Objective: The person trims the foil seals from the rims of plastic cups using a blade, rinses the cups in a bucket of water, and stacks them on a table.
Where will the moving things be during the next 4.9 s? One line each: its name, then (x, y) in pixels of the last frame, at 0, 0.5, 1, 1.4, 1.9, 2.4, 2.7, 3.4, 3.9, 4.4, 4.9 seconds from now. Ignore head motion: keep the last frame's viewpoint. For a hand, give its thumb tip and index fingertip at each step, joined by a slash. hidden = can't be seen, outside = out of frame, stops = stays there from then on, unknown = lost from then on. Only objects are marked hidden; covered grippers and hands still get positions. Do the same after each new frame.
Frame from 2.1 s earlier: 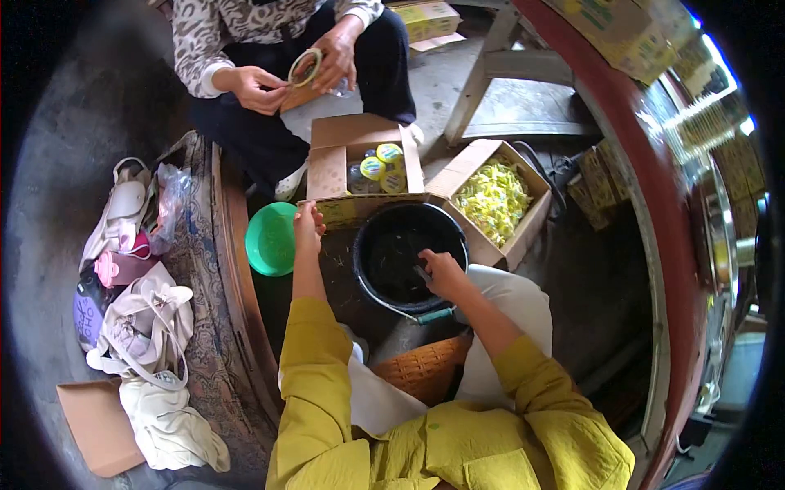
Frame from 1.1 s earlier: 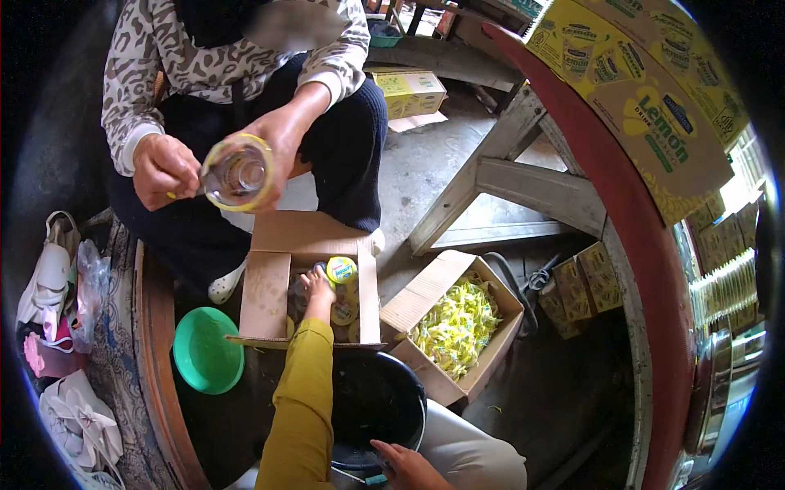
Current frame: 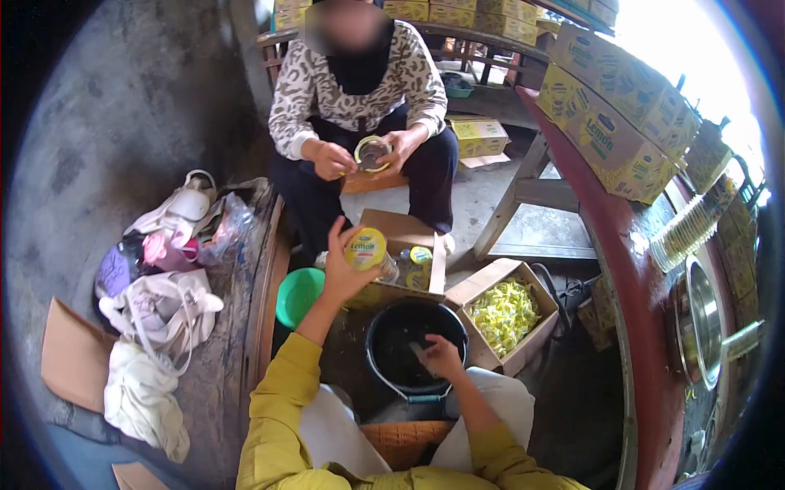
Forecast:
clear plastic cup with yellow foil seal: (370, 255) (360, 342) (387, 315) (391, 324) (395, 329) (395, 331) (396, 332) (392, 329) (398, 339) (411, 344) (402, 337)
small metal blade: (418, 352) (423, 327) (435, 323) (426, 312) (396, 327) (397, 332) (397, 330) (405, 334) (434, 329) (427, 320) (414, 322)
left hand: (375, 266)/(348, 220) (358, 327)/(338, 305) (403, 329)/(365, 288) (403, 341)/(370, 290) (409, 342)/(379, 293) (408, 347)/(380, 293) (407, 346)/(381, 294) (402, 345)/(376, 294) (411, 351)/(381, 315) (424, 362)/(392, 317) (417, 350)/(376, 308)
right hand: (420, 359)/(426, 337) (421, 339)/(430, 319) (434, 337)/(445, 317) (436, 326)/(440, 303) (413, 338)/(404, 328) (414, 342)/(403, 333) (416, 342)/(404, 333) (430, 341)/(420, 337) (444, 336)/(439, 317) (434, 332)/(436, 307) (426, 332)/(420, 319)

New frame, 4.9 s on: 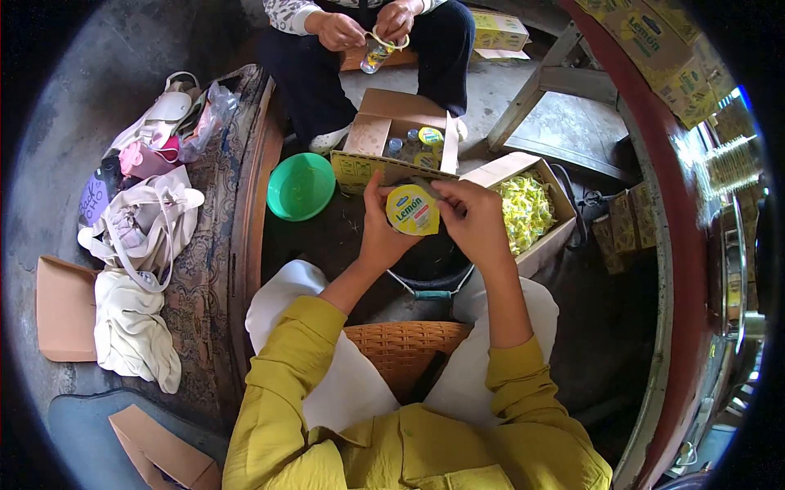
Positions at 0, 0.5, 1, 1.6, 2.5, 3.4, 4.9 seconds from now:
clear plastic cup with yellow foil seal: (412, 211) (409, 211) (410, 212) (412, 213) (414, 211) (392, 233) (389, 247)
small metal blade: (428, 189) (412, 201) (412, 206) (417, 214) (426, 220) (469, 209) (473, 216)
left hand: (429, 229)/(379, 172) (429, 226)/(379, 170) (429, 227)/(383, 172) (428, 228)/(384, 172) (430, 227)/(388, 171) (410, 228)/(412, 181) (410, 252)/(410, 242)
right hand: (443, 203)/(437, 185) (428, 215)/(420, 201) (431, 219)/(419, 207) (432, 220)/(424, 212) (446, 226)/(431, 220) (485, 219)/(478, 207) (487, 226)/(479, 208)

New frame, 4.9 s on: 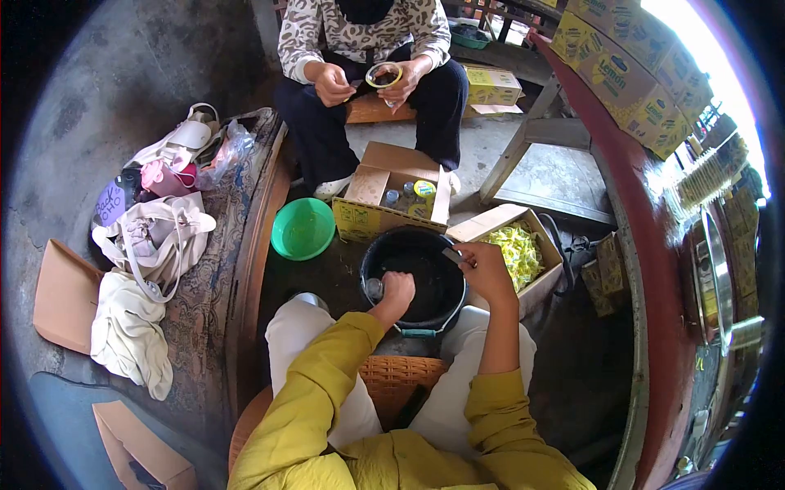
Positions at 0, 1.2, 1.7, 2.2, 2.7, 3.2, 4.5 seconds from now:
clear plastic cup with yellow foil seal: (380, 288) (377, 297) (373, 301) (386, 258) (378, 263) (385, 248) (389, 252)
small metal blade: (453, 256) (461, 246) (461, 243) (454, 221) (419, 234) (407, 236) (406, 243)
left hand: (399, 293)/(400, 284) (400, 295)/(397, 291) (397, 310)/(393, 299) (390, 232)/(385, 226) (397, 278)/(375, 236) (394, 269)/(383, 232) (389, 273)/(384, 232)
right hand: (464, 265)/(458, 249) (466, 260)/(468, 236) (469, 256)/(472, 232) (457, 243)/(470, 214) (440, 242)/(438, 229) (439, 245)/(431, 236) (430, 252)/(422, 244)

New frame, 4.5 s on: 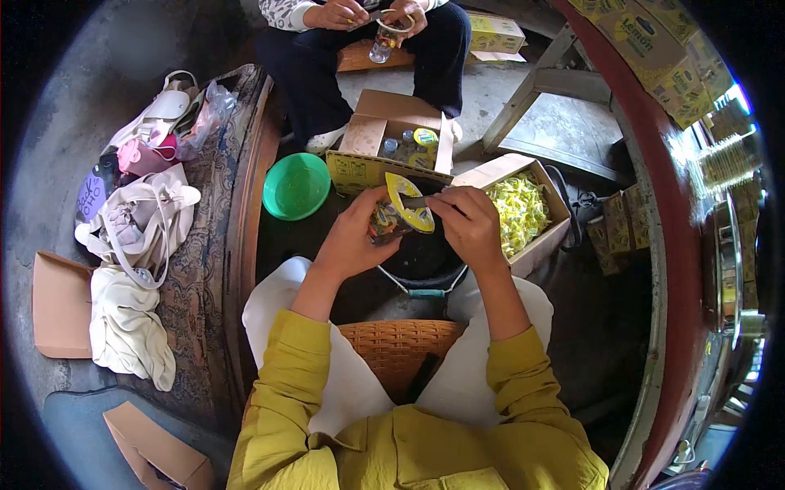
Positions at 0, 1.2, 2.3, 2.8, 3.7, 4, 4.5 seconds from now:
clear plastic cup with yellow foil seal: (396, 213) (391, 211) (404, 212) (399, 208) (406, 226) (409, 231) (403, 233)
small metal blade: (416, 202) hidden (438, 200) (443, 200) (457, 214) (436, 213) (432, 213)
left hand: (397, 236)/(390, 190) (404, 241)/(390, 191) (405, 244)/(401, 195) (408, 242)/(399, 189) (413, 266)/(415, 210) (414, 275)/(419, 220) (405, 284)/(412, 226)

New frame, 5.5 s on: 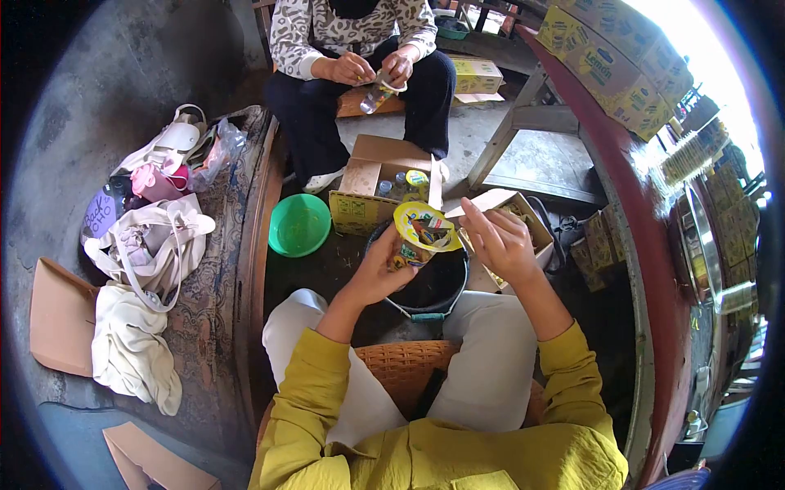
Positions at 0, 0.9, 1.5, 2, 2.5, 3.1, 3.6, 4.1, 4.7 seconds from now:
clear plastic cup with yellow foil seal: (418, 239) (422, 266) (420, 239) (426, 256) (421, 272) (421, 277) (429, 249) (432, 254) (436, 270)
small metal blade: (451, 222) (446, 240) (457, 228) (452, 228) (444, 237) (444, 244) (460, 233) (450, 236) (446, 246)
left hand: (422, 273)/(417, 225) (425, 309)/(440, 279) (420, 275)/(418, 230) (433, 295)/(436, 261) (426, 319)/(441, 287) (419, 329)/(444, 299) (428, 285)/(430, 240) (439, 288)/(434, 246) (438, 313)/(448, 285)
right hand: (477, 227)/(466, 198) (464, 243)/(454, 214) (474, 222)/(466, 199) (473, 234)/(460, 204) (465, 243)/(457, 218) (463, 245)/(457, 224) (482, 232)/(469, 203) (474, 241)/(462, 210) (473, 256)/(461, 230)

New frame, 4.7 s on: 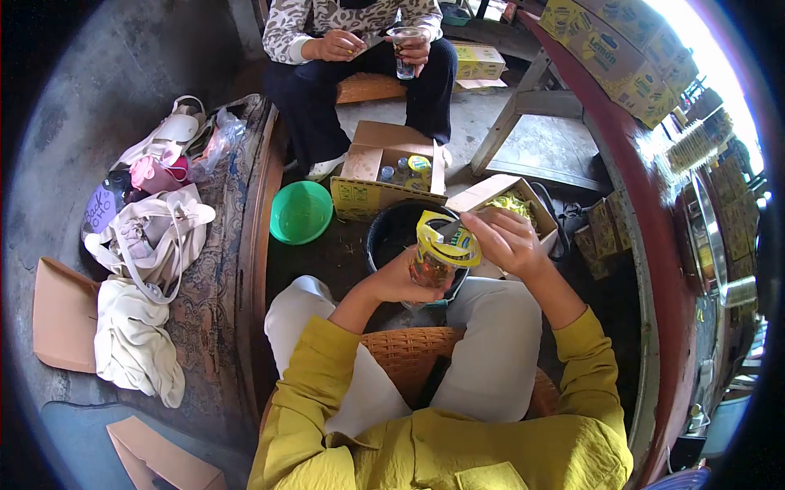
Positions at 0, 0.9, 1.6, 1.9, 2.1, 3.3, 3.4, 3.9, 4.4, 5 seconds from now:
clear plastic cup with yellow foil seal: (439, 254) (432, 249) (436, 236) (435, 241) (440, 249) (437, 242) (432, 239) (422, 221) stops
small metal blade: (449, 229) (527, 175) (534, 199) (493, 195) (467, 226) (506, 195) (520, 180) (532, 200) (535, 205) (538, 202)
left hand: (442, 298)/(452, 270) (435, 291)/(445, 242) (441, 275)/(445, 231) (438, 281)/(446, 239) (437, 288)/(450, 251) (435, 281)/(445, 242) (434, 277)/(440, 238) (435, 257)/(434, 219) (433, 261)/(432, 215) (437, 258)/(437, 223)
right hand: (477, 239)/(464, 213) (544, 184)/(538, 175) (539, 196)/(536, 189) (512, 192)/(500, 167) (498, 217)/(470, 198) (524, 202)/(517, 194) (540, 189)/(535, 184) (541, 209)/(537, 197) (544, 210)/(539, 196) (542, 207)/(546, 193)

